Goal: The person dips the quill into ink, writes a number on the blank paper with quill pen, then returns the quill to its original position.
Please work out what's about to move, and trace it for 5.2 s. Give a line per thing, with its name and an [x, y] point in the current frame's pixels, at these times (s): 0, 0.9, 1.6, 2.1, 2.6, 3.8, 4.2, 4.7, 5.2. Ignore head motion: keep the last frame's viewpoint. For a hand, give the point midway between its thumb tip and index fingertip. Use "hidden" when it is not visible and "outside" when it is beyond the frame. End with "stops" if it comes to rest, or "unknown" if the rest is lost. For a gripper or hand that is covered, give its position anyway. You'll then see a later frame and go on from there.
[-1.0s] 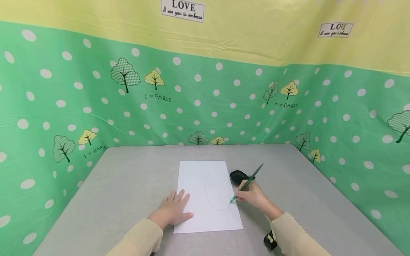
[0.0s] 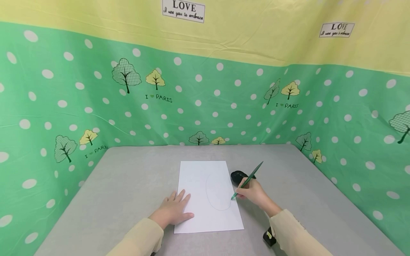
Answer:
green feather quill pen: [249, 179] [248, 177] [247, 175] [246, 174] [245, 173] [242, 170] [241, 170] stops
right hand: [237, 192] [236, 189] [236, 187] [235, 186] [234, 184] [232, 182] [231, 182] [229, 180] [228, 180]

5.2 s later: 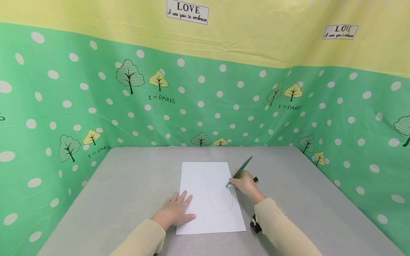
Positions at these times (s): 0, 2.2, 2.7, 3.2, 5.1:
green feather quill pen: [240, 171] [234, 170] [235, 170] [234, 170] [230, 170]
right hand: [230, 181] [225, 180] [225, 180] [224, 180] [220, 181]

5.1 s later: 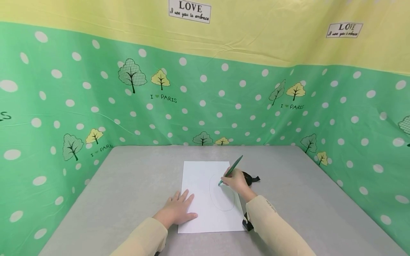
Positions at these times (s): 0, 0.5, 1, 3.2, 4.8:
green feather quill pen: [231, 169] [230, 170] [228, 170] [225, 173] [224, 176]
right hand: [221, 180] [220, 180] [219, 180] [216, 183] [214, 186]

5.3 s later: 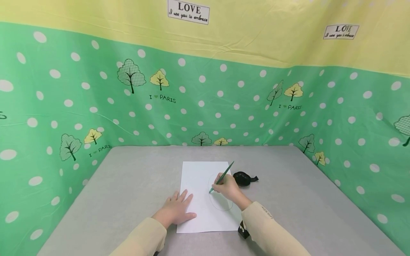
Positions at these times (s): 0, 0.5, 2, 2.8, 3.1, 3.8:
green feather quill pen: [222, 176] [222, 177] [248, 160] [256, 159] [260, 159] [266, 162]
right hand: [212, 188] [212, 188] [234, 168] [242, 167] [245, 167] [251, 168]

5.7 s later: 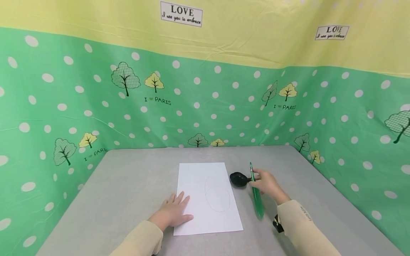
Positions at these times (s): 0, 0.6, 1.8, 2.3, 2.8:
green feather quill pen: [256, 191] [258, 197] [259, 201] stops
right hand: [250, 177] [250, 185] [251, 190] [252, 190] [253, 179]

